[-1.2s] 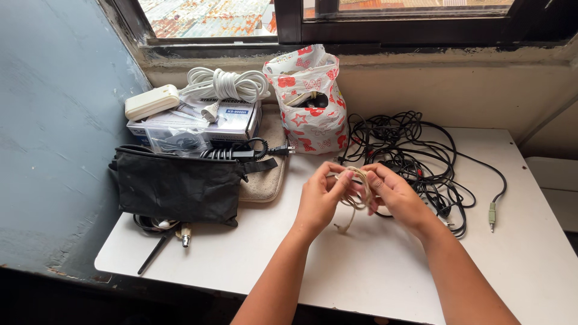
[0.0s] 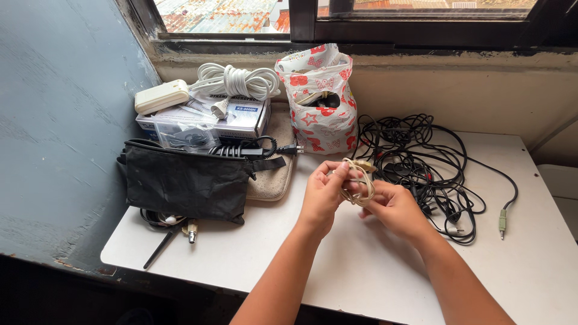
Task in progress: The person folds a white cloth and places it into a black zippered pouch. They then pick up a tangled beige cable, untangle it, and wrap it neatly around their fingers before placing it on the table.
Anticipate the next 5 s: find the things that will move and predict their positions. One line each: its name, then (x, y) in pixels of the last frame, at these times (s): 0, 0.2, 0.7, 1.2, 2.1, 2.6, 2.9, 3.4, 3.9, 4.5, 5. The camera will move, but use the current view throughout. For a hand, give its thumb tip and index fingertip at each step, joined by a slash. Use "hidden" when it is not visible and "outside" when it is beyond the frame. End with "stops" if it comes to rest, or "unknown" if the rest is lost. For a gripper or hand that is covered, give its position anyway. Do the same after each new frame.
coiled beige cable: (357, 182) (350, 181) (350, 180) (356, 180) (370, 181) (359, 184) (357, 188) (350, 200) (277, 201) (249, 164) (207, 156)
black zippered pouch: (186, 181) (186, 181) (186, 181) (186, 181) (186, 181) (186, 181) (186, 181) (186, 181) (186, 181) (205, 191) (186, 194)
left hand: (341, 163)/(346, 168) (342, 165)/(343, 170) (344, 165)/(341, 172) (342, 167)/(342, 174) (348, 162)/(347, 182) (340, 163)/(352, 185) (342, 165)/(359, 172) (342, 185)/(349, 176) (260, 190)/(259, 173) (182, 195)/(178, 182) (160, 233)/(164, 228)
right hand: (357, 198)/(351, 195) (365, 194)/(347, 187) (357, 191)/(351, 188) (362, 192)/(366, 174) (392, 187)/(395, 181) (377, 180)/(369, 174) (376, 182)/(365, 176) (360, 195)/(352, 182) (284, 189)/(275, 175) (258, 156)/(258, 148) (216, 143)/(219, 135)

